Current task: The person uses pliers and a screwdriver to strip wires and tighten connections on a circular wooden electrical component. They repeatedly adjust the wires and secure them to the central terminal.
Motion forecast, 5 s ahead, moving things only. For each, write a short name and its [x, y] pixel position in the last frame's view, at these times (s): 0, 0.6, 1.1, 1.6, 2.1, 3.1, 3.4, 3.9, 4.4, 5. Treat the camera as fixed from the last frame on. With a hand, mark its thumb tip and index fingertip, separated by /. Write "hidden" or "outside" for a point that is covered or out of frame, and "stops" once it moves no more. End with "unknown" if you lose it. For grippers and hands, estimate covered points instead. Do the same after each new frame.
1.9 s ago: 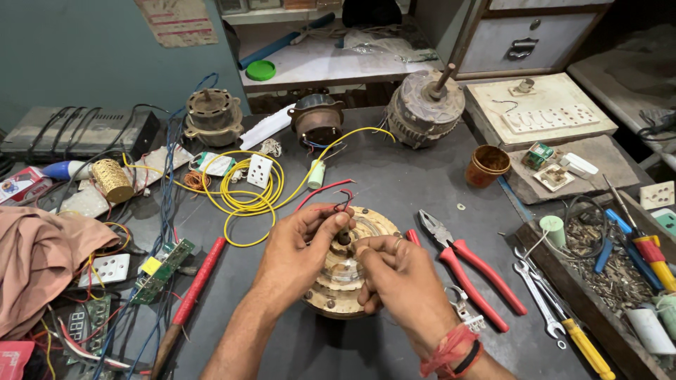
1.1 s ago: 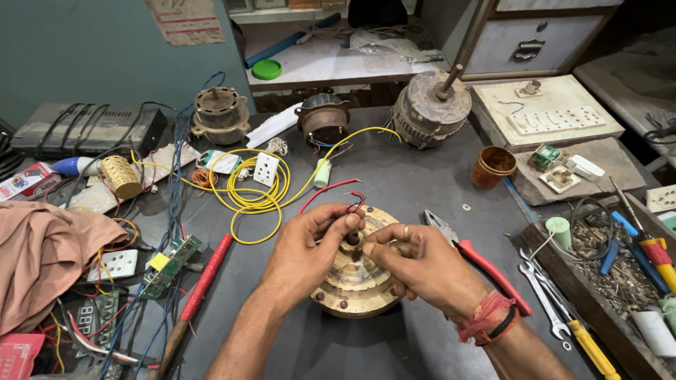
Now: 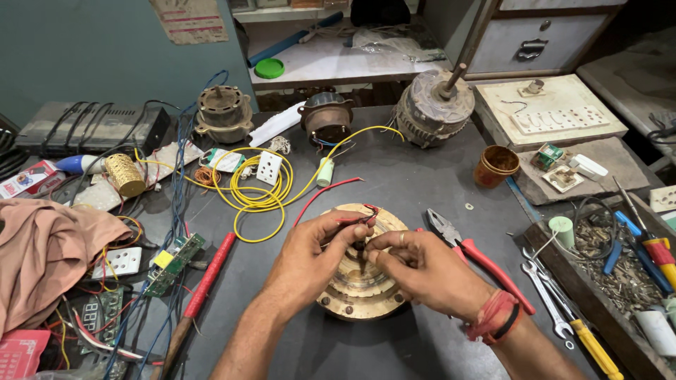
right hand: [377, 258]/[366, 257] [383, 257]/[374, 247] [382, 251]/[382, 245] [376, 245]/[374, 247] [378, 241]/[363, 249] [373, 259]/[377, 276] [370, 261]/[376, 278] [376, 259]/[372, 272] [371, 261]/[377, 279] [371, 261]/[378, 276]

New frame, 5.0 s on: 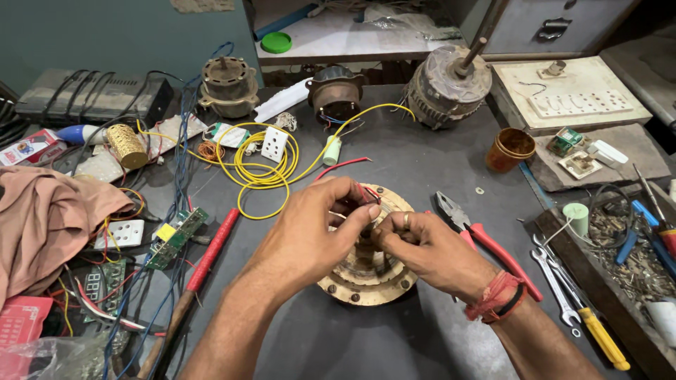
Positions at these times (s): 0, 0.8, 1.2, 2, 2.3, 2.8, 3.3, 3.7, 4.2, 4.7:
red and black motor lead wires: [372, 196] [373, 194] [382, 204] [376, 210] [377, 204] [381, 198] [369, 200] [366, 195] [385, 200] [383, 200]
left hand: [373, 210]/[370, 203] [374, 209]/[366, 205] [371, 215]/[372, 201] [383, 226]/[367, 211] [373, 223]/[368, 198] [374, 223]/[372, 205] [371, 217]/[363, 211] [368, 206]/[362, 207] [373, 218]/[368, 201] [376, 218]/[376, 199]
right hand: [380, 237]/[386, 253] [379, 240]/[380, 257] [378, 242]/[378, 254] [380, 242]/[371, 251] [379, 238]/[374, 250] [378, 236]/[371, 249] [378, 239]/[378, 253] [379, 241]/[378, 255] [379, 238]/[379, 253] [379, 240]/[370, 250]

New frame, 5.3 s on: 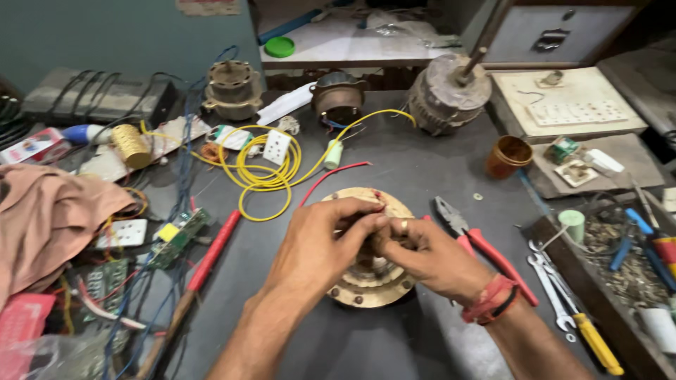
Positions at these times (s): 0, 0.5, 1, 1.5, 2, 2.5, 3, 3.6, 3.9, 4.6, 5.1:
small red-handled screwdriver: [429, 221] [429, 221] [429, 221] [429, 221] [429, 221] [429, 221] [429, 221] [429, 221] [429, 221] [429, 221] [469, 209]
red and black motor lead wires: [378, 199] [364, 196] [374, 194] [371, 194] [371, 193] [368, 192] [369, 193] [371, 191] [363, 194] [369, 194] [369, 191]
left hand: [378, 217]/[376, 207] [370, 215]/[365, 209] [375, 213]/[368, 218] [374, 212]/[364, 217] [373, 211]/[359, 224] [374, 210]/[358, 223] [375, 211]/[362, 223] [372, 212]/[363, 217] [369, 210]/[361, 212] [374, 212]/[362, 223] [375, 209]/[362, 222]
right hand: [377, 240]/[363, 250] [373, 253]/[376, 258] [387, 253]/[386, 258] [379, 249]/[382, 258] [375, 250]/[382, 255] [369, 251]/[379, 256] [373, 249]/[371, 261] [384, 270]/[382, 286] [415, 260]/[416, 274] [450, 251]/[454, 254] [454, 218]/[462, 214]

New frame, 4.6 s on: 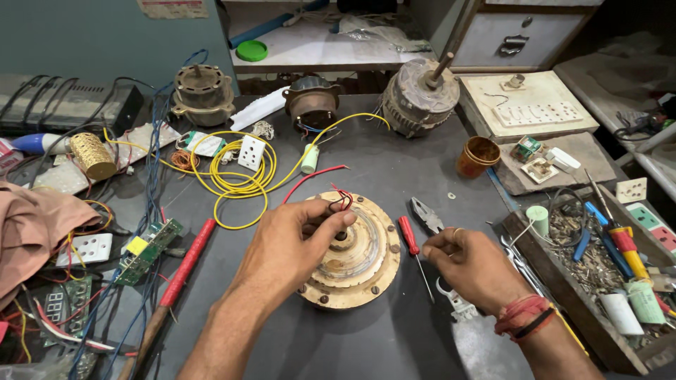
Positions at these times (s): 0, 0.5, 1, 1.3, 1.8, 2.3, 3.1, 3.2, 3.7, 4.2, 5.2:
small red-handled screwdriver: [412, 246] [433, 214] [413, 291] [400, 290] [394, 293] [399, 280] [389, 248] [387, 247] [375, 249] [376, 253] [400, 266]
left hand: [348, 218]/[337, 228] [348, 215]/[337, 228] [349, 213]/[339, 225] [346, 212]/[341, 218] [347, 211]/[342, 218] [349, 213]/[340, 223] [350, 217]/[345, 221] [346, 221]/[344, 225] [343, 228]/[349, 220] [347, 248]/[337, 216] [340, 247]/[331, 238]
right hand: [425, 251]/[429, 254] [427, 219]/[434, 215] [415, 276]/[411, 263] [397, 269]/[388, 256] [395, 268]/[385, 254] [400, 262]/[385, 254] [402, 253]/[379, 239] [400, 254]/[376, 240] [397, 255]/[368, 237] [398, 264]/[369, 238] [371, 242]/[370, 222]

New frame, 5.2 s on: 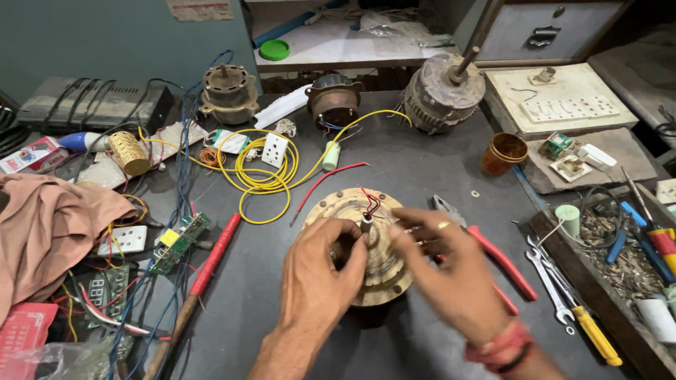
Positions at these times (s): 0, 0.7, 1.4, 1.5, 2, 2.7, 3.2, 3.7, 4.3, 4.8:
small red-handled screwdriver: [435, 253] [420, 245] [443, 265] [436, 256] [446, 265] [415, 259] [410, 258] [428, 255] [425, 266] [423, 264]
right hand: [393, 238]/[392, 218] [384, 230]/[382, 204] [432, 258]/[450, 252] [432, 260]/[444, 250] [427, 264]/[419, 264] [416, 255]/[402, 266] [412, 252]/[405, 269] [412, 268]/[398, 244] [420, 246]/[406, 264] [404, 277]/[388, 247]

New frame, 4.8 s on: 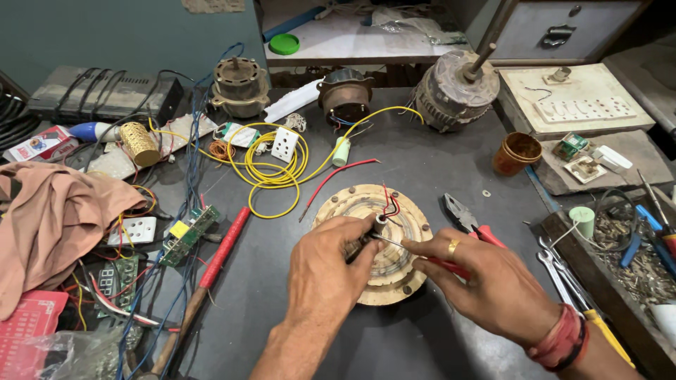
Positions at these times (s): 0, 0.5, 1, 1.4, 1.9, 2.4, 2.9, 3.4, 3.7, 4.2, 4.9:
small red-handled screwdriver: [438, 262] [433, 267] [415, 226] [411, 222] [415, 221] [418, 221] [416, 220] [416, 220] [421, 220] stops
left hand: [380, 246]/[369, 221] [370, 233]/[367, 221] [369, 244]/[360, 228] [367, 231]/[363, 231] [369, 232]/[365, 221] [373, 238]/[365, 228] [366, 244]/[359, 232] [365, 239]/[355, 231] [365, 241]/[355, 231] [363, 250]/[358, 241] [374, 242]/[356, 261]
right hand: [418, 274]/[402, 244] [425, 282]/[408, 247] [380, 232]/[387, 204] [381, 226]/[383, 207] [380, 223]/[382, 211] [382, 225]/[385, 211] [379, 224]/[384, 211] [377, 226]/[383, 211] [380, 224]/[385, 211] [385, 225]/[381, 209] [385, 222]/[383, 213]

